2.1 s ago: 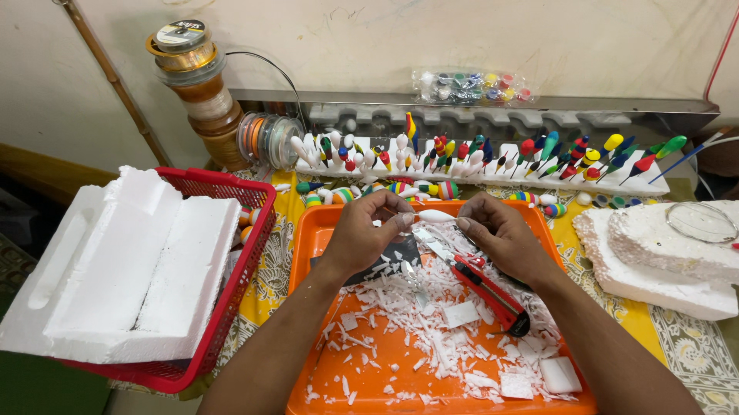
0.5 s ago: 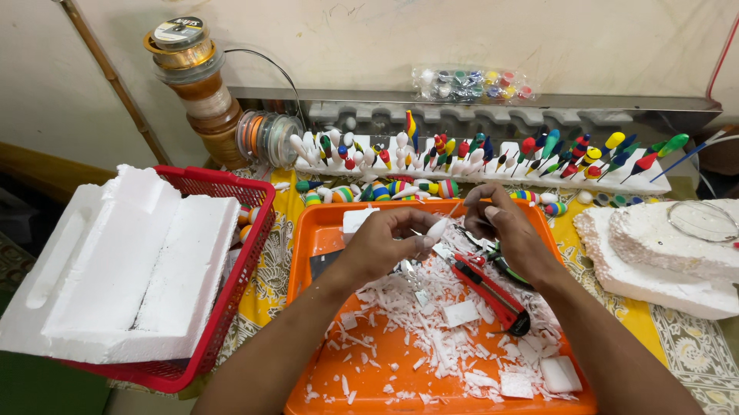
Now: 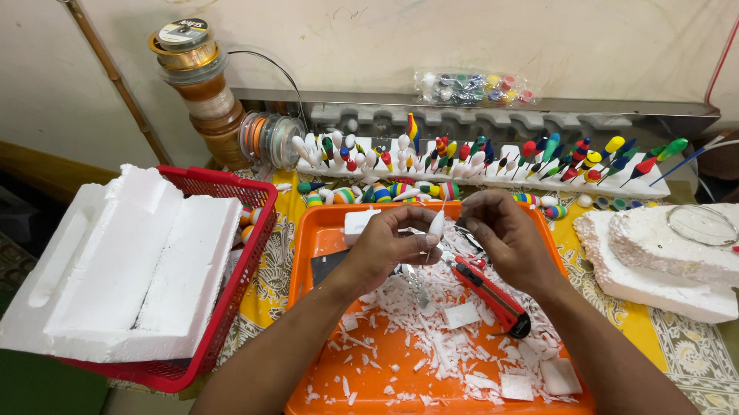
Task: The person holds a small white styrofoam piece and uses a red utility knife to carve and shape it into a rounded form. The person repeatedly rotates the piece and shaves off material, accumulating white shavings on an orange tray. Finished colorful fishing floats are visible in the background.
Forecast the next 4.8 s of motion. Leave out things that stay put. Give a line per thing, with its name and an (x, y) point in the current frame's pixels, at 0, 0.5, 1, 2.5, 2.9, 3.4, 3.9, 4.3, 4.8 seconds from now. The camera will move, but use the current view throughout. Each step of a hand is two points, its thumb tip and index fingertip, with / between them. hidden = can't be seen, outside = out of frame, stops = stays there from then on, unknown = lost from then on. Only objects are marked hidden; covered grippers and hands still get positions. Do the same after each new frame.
small white foam float on a thin stick: (436, 226) (444, 228) (444, 228) (445, 235) (445, 235) (448, 240) (448, 242) (446, 246) (446, 249)
left hand: (436, 242)/(437, 221) (444, 243)/(448, 225) (445, 243)/(447, 223) (444, 246)/(447, 224) (444, 248)/(447, 227) (444, 257)/(450, 235) (439, 258)/(449, 239) stops
right hand: (473, 225)/(467, 204) (451, 231)/(445, 231) (449, 232)/(456, 223) (453, 233)/(455, 242) (447, 235)/(450, 244) (446, 237)/(452, 247) (448, 249)/(458, 255) (456, 241)/(466, 249) (462, 238)/(468, 245)

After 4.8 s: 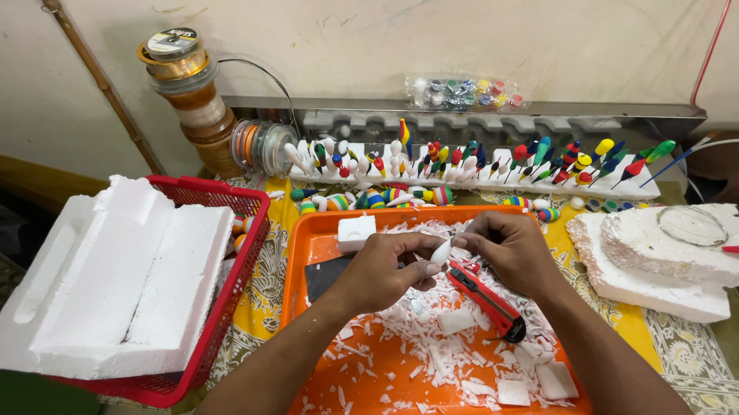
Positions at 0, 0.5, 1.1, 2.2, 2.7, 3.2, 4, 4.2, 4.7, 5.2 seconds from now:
right hand: (457, 243)/(463, 250) (458, 238)/(463, 247) (448, 246)/(464, 254) (440, 254)/(460, 261) (455, 239)/(469, 251) (452, 240)/(469, 248) (451, 252)/(471, 257) (454, 246)/(475, 254) (455, 238)/(476, 248) (448, 249)/(467, 257)

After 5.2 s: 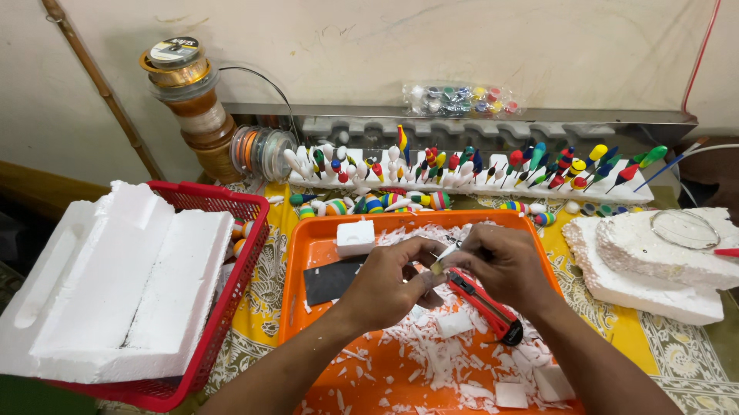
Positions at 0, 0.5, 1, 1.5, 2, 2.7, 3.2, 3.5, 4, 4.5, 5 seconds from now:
small folded piece of brownish sandpaper: (438, 267) (433, 268) (441, 252) (433, 262) (445, 256) (438, 272) (453, 255) (450, 255) (439, 271) (433, 265) (441, 326)
left hand: (439, 274)/(449, 257) (440, 275)/(443, 258) (439, 278)/(442, 258) (437, 276)/(441, 257) (437, 271)/(446, 257) (438, 272)/(452, 259) (438, 269)/(456, 257) (440, 272)/(457, 259) (439, 274)/(451, 258) (436, 270)/(442, 254) (432, 260)/(436, 240)
right hand: (444, 254)/(464, 261) (441, 260)/(464, 265) (448, 243)/(470, 254) (443, 248)/(462, 261) (447, 247)/(465, 259) (444, 256)/(465, 263) (453, 243)/(474, 253) (455, 242)/(476, 253) (449, 252)/(472, 260) (447, 253)/(470, 263) (459, 231)/(473, 248)

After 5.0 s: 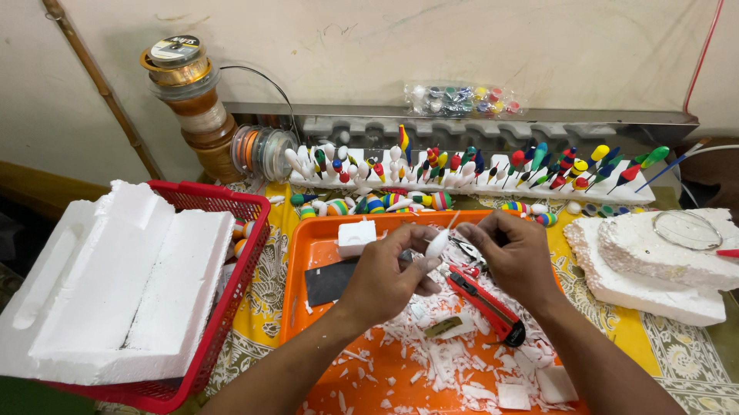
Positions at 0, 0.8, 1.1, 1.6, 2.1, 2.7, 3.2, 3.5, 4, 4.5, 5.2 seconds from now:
small white foam float on a thin stick: (438, 244) (428, 234) (431, 240) (437, 253) (441, 251) (442, 252) (440, 259) (439, 260) (442, 254) stops
small folded piece of brownish sandpaper: (443, 326) (436, 273) (434, 254) (448, 246) (437, 259) (438, 260) (449, 246) (448, 245) (437, 262) stops
left hand: (434, 260)/(438, 240) (422, 247)/(427, 229) (426, 253)/(434, 234) (434, 265)/(443, 247) (434, 268)/(443, 251) stops
right hand: (461, 231)/(475, 248) (429, 339)/(429, 335) (441, 257)/(440, 257) (452, 244)/(463, 250) (440, 257)/(457, 260) (444, 257)/(460, 264) (454, 242)/(470, 253) (450, 242)/(466, 253) (440, 253)/(456, 262) stops

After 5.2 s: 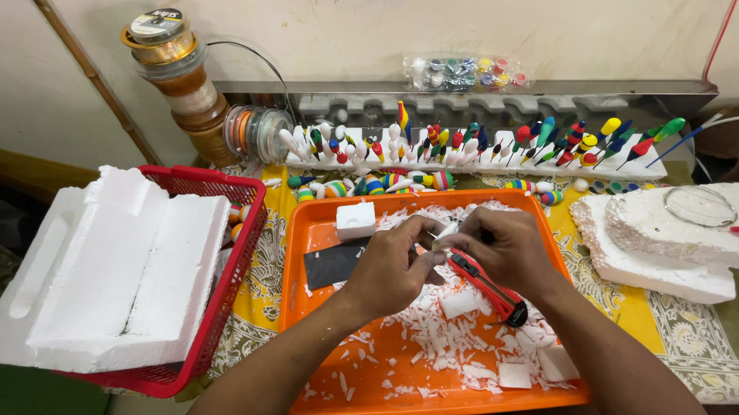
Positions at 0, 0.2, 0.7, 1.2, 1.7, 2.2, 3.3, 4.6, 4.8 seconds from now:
small folded piece of brownish sandpaper: (439, 246) (438, 246) (453, 226) (442, 237) (439, 245) (459, 224) (454, 229) (444, 241) (444, 239)
right hand: (444, 237)/(464, 243) (444, 241)/(464, 245) (455, 220)/(472, 229) (448, 227)/(466, 237) (446, 238)/(465, 246) (460, 216)/(479, 224) (457, 224)/(468, 233) (450, 233)/(458, 243) (448, 231)/(456, 242)

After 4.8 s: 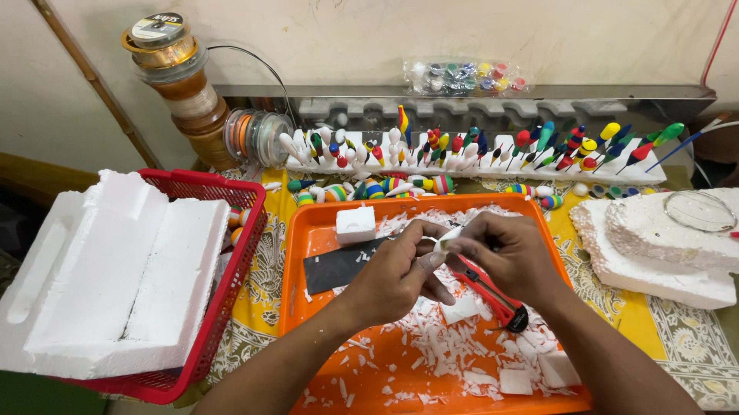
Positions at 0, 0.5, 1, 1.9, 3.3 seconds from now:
small folded piece of brownish sandpaper: (446, 244) (447, 244) (444, 246) (452, 239) (461, 235)
right hand: (450, 237)/(458, 248) (449, 237)/(458, 245) (444, 244)/(454, 249) (451, 235)/(470, 243) (454, 229)/(471, 236)

